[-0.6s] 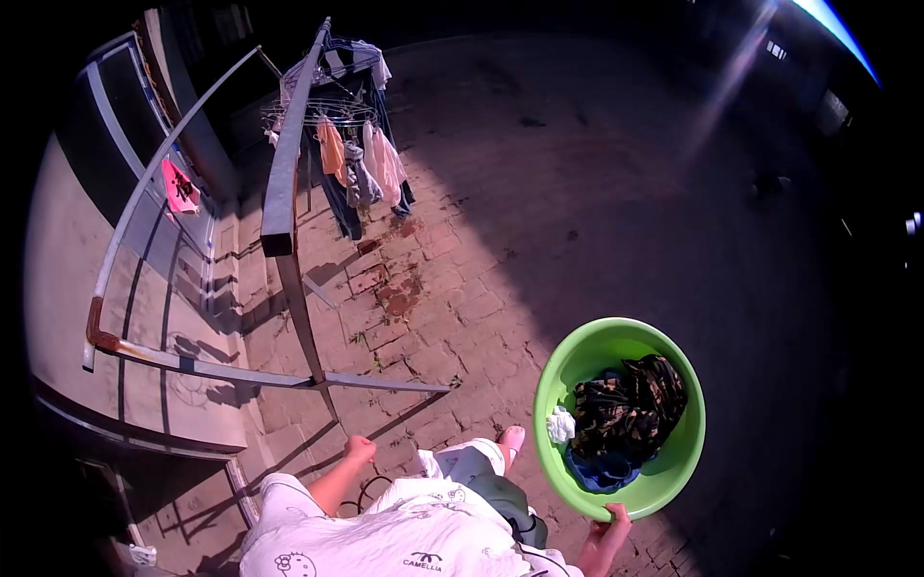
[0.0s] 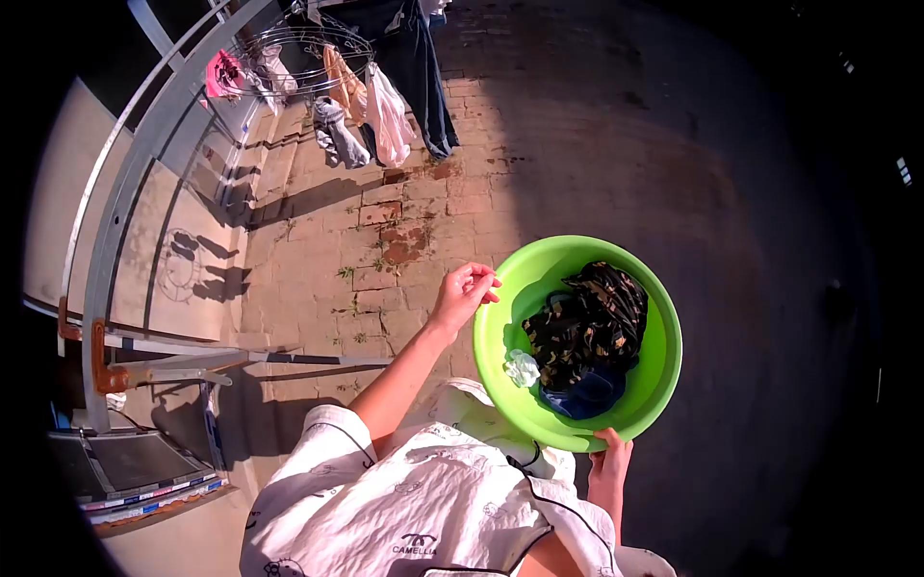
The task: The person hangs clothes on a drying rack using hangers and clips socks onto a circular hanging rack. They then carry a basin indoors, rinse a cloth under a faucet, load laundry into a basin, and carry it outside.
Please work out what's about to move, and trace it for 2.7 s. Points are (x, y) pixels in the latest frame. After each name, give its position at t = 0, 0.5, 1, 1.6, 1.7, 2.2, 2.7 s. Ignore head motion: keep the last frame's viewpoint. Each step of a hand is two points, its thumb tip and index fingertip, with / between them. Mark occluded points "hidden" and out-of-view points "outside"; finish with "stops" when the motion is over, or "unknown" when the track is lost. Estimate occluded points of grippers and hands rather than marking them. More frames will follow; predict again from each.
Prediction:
green plastic basin: (577, 343) (497, 249) (470, 221) (481, 240) (481, 239) (491, 236) (479, 190)
bunch of gray and white socks: (521, 368) hidden hidden hidden (469, 263) (468, 246) (464, 215)
left hand: (500, 277)/(503, 277) (479, 302)/(477, 289) (496, 250)/(500, 240) (460, 248)/(457, 233) (468, 256)/(465, 244) (464, 252)/(464, 246) (457, 222)/(458, 219)
right hand: (609, 430)/(614, 428) (541, 309)/(544, 306) (510, 245)/(509, 246) (519, 257)/(521, 257) (519, 255)/(521, 255) (525, 251)/(527, 253) (493, 206)/(492, 209)

